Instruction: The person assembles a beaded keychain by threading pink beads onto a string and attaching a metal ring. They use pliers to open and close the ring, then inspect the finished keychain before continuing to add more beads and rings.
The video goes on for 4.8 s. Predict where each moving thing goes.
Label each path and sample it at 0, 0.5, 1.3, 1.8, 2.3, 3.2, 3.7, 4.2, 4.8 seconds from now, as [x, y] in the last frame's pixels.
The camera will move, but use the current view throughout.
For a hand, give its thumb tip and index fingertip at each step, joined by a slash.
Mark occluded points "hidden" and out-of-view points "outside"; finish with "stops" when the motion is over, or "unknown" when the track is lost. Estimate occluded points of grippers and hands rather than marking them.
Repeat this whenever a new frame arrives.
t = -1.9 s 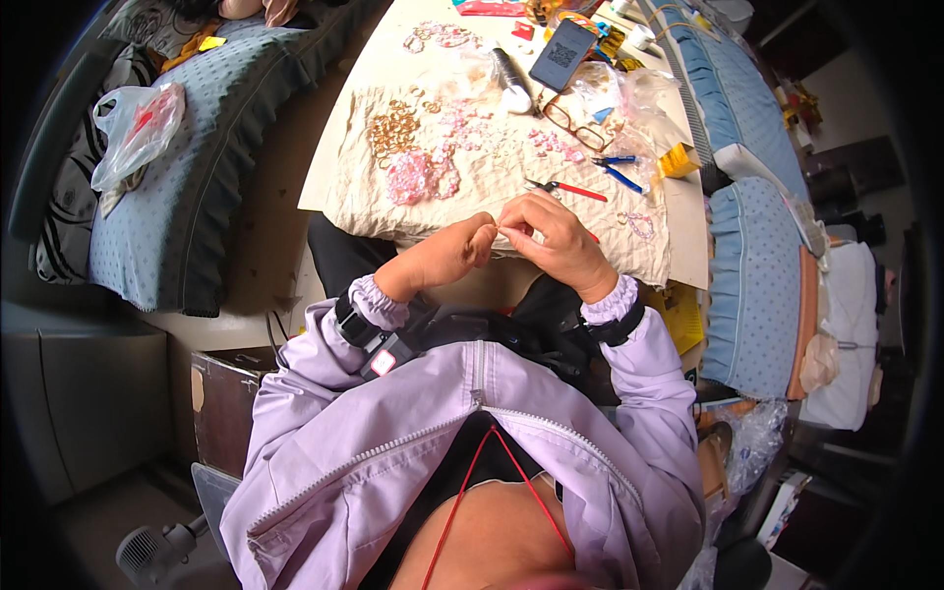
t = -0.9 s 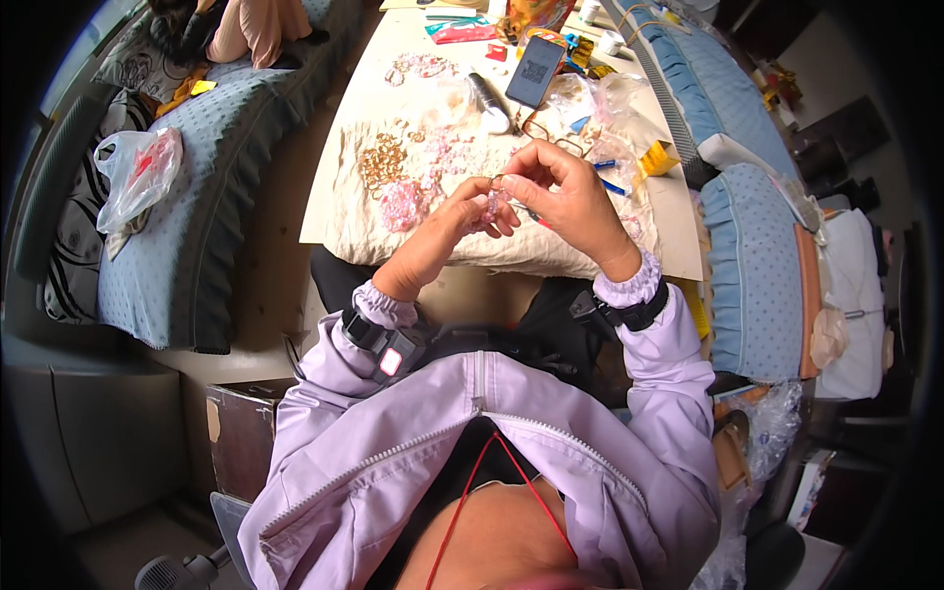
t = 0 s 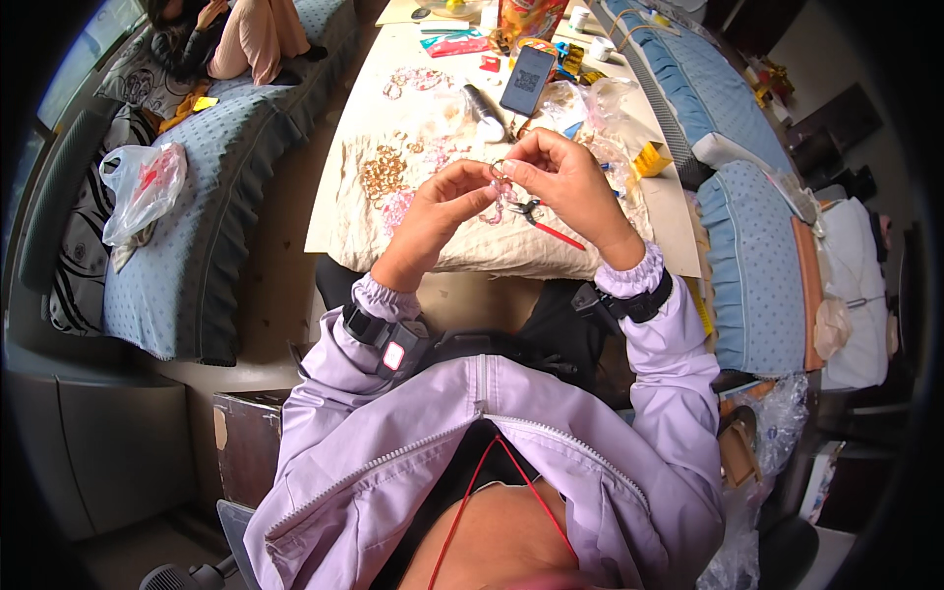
pink beaded keychain with gold ring: [499, 193] [495, 188] [492, 191] [479, 198] [484, 209] [496, 211] [499, 220] [505, 226] [505, 251]
left hand: [495, 194]/[499, 179] [503, 206]/[501, 184] [490, 180]/[494, 176] [480, 177]/[478, 179] [488, 192]/[492, 193] [494, 208]/[511, 227] [498, 220]/[512, 229] [507, 228]/[517, 231] [510, 236]/[512, 258]
right hand: [504, 166]/[510, 168] [506, 167]/[510, 165] [501, 167]/[505, 167] [489, 194]/[495, 185] [503, 191]/[504, 188] [504, 205]/[506, 199] [508, 213]/[512, 207] [516, 223]/[517, 216] [516, 233]/[537, 231]

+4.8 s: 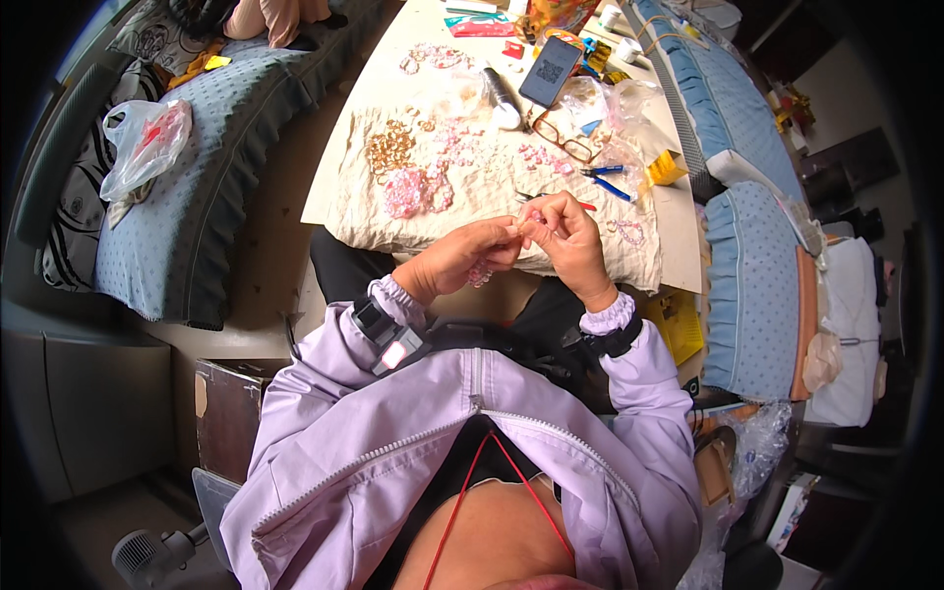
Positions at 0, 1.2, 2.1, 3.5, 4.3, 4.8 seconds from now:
pink beaded keychain with gold ring: [509, 243] [515, 245] [513, 229] [480, 206] [488, 221] [493, 222]
left hand: [515, 228]/[515, 250] [515, 240]/[519, 263] [500, 226]/[495, 227] [474, 174]/[489, 177] [491, 190]/[500, 196] [503, 190]/[516, 204]
right hand: [522, 226]/[544, 227] [532, 242]/[527, 238] [523, 213]/[515, 212] [517, 190]/[512, 186] [518, 195]/[512, 184] [519, 196]/[519, 187]

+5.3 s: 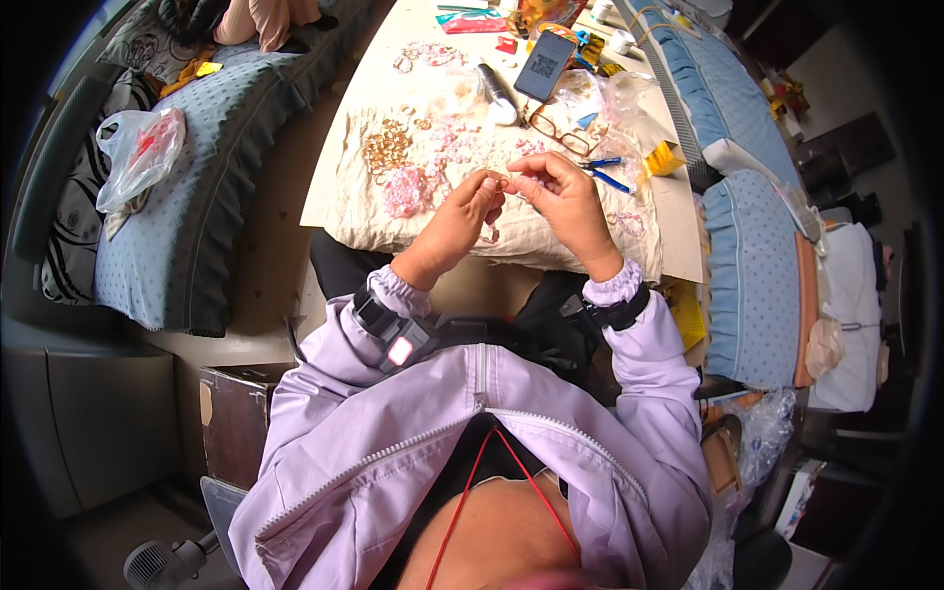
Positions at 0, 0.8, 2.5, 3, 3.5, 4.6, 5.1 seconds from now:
pink beaded keychain with gold ring: [499, 202] [503, 202] [512, 187] [515, 188] [514, 181] [497, 194] [492, 190]
left hand: [494, 181]/[512, 192] [494, 190]/[508, 196] [510, 194]/[514, 183] [507, 199]/[512, 189] [501, 177]/[510, 176] [494, 165]/[499, 169] [491, 161]/[498, 158]
right hand: [516, 180]/[511, 170] [512, 181]/[503, 171] [513, 180]/[506, 156] [516, 181]/[511, 155] [527, 166]/[518, 161] [527, 164]/[514, 167] [518, 182]/[511, 169]

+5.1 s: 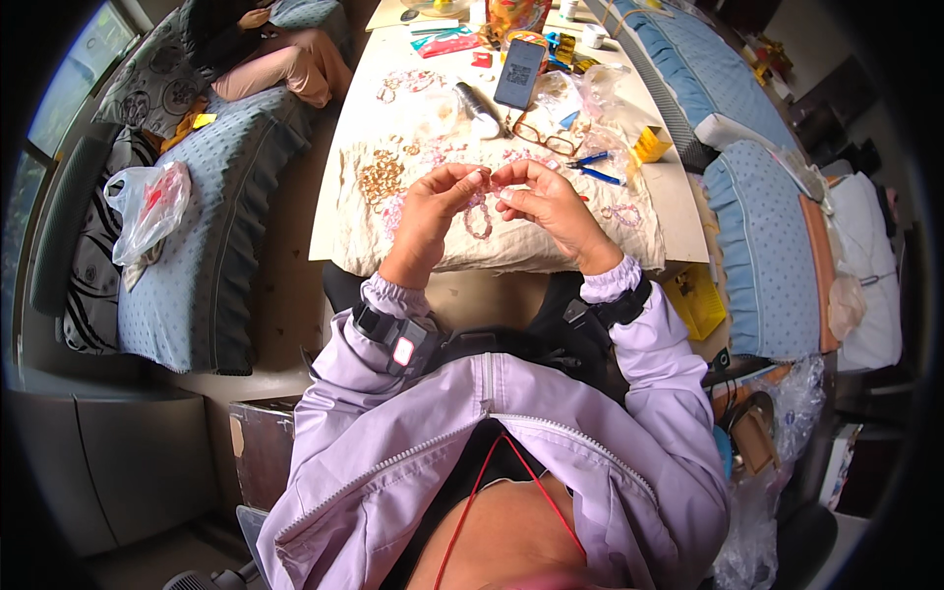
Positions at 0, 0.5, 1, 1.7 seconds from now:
pink beaded keychain with gold ring: [481, 204] [475, 194] [478, 212] [479, 229]
left hand: [475, 176]/[481, 172] [470, 164]/[478, 160] [487, 182]/[489, 182] [490, 198]/[496, 202]
right hand: [504, 192]/[496, 181] [496, 195]/[489, 178] [498, 193]/[500, 191] [513, 193]/[512, 195]

